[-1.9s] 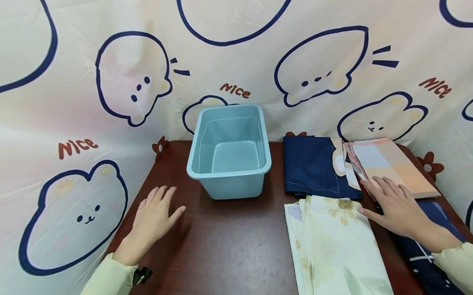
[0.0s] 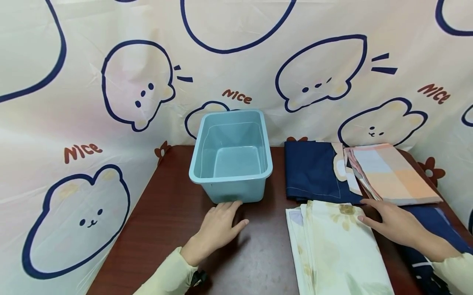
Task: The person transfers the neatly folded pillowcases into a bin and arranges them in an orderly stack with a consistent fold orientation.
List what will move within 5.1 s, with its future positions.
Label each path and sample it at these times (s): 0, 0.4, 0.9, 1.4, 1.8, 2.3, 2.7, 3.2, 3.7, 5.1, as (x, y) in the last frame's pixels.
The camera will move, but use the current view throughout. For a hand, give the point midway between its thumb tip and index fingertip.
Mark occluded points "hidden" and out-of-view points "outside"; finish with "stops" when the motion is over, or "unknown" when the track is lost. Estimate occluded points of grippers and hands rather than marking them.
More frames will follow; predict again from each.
left hand: (240, 211) (254, 217) (269, 215) (279, 214) (285, 216) (288, 217) (288, 224) (295, 234) (297, 241) (301, 246)
right hand: (353, 211) (354, 212) (358, 214) (357, 210) (356, 211) (360, 227) (363, 236) (370, 239) (373, 240) (370, 243)

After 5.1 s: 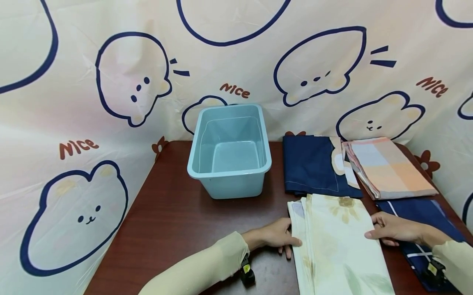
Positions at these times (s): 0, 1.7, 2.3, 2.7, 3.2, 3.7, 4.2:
cream floral folded pillowcase: (338, 245) (342, 238) (340, 227) (340, 218) (340, 211) (337, 204) (335, 197)
left hand: (299, 240) (303, 232) (302, 223) (302, 211) (302, 204) (300, 197) (298, 190)

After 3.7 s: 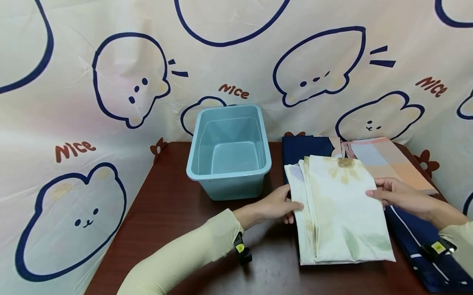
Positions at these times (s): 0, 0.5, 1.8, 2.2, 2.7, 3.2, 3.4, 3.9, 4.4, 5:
cream floral folded pillowcase: (338, 205) (336, 198) (321, 175) (311, 169) (299, 161) (287, 155) (281, 153) (267, 149) (253, 144) (242, 136)
left hand: (300, 198) (298, 191) (280, 167) (270, 160) (258, 152) (247, 145) (242, 143) (229, 140) (217, 134) (209, 125)
right hand: (358, 192) (356, 182) (340, 157) (332, 151) (320, 144) (309, 140) (304, 137) (291, 134) (279, 130) (270, 123)

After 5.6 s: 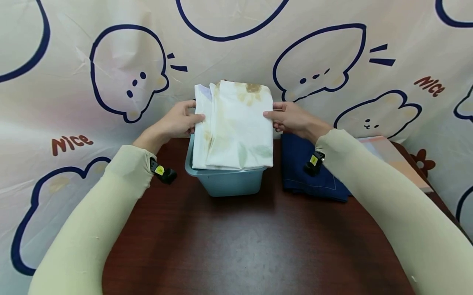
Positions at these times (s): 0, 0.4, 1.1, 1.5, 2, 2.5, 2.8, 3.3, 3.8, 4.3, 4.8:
cream floral folded pillowcase: (234, 125) (228, 121) (227, 123) (228, 131) (229, 136) (228, 138) (229, 139) (229, 140) (229, 140) (229, 141) (236, 154)
left hand: (201, 111) (196, 107) (198, 109) (201, 117) (200, 126) (200, 130) (198, 134) (199, 135) stops
right hand: (258, 112) (252, 110) (247, 112) (246, 119) (246, 124) (249, 126) (249, 127) (248, 129) stops

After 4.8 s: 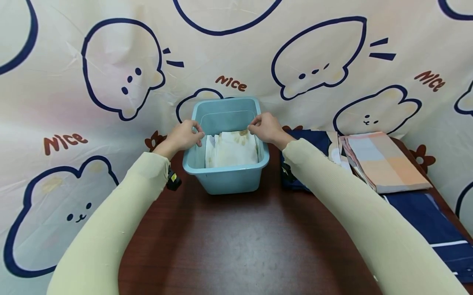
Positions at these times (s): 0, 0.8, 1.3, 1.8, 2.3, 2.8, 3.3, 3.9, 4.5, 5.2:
left hand: (198, 135) (198, 133) (200, 131) (207, 133) (214, 136) (223, 142) (232, 151) (243, 159) (254, 167) (272, 178)
right hand: (244, 128) (245, 126) (247, 127) (250, 129) (257, 131) (266, 138) (274, 149) (291, 156) (303, 159) (315, 160)

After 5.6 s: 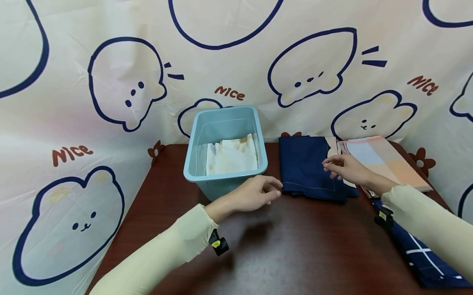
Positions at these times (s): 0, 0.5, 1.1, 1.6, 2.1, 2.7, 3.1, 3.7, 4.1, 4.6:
left hand: (277, 190) (283, 199) (286, 199) (286, 191) (283, 184) (285, 184) (286, 186) (280, 178) (284, 175) (284, 174)
right hand: (318, 163) (324, 166) (332, 166) (334, 167) (338, 171) (335, 167) (329, 172) (326, 178) stops

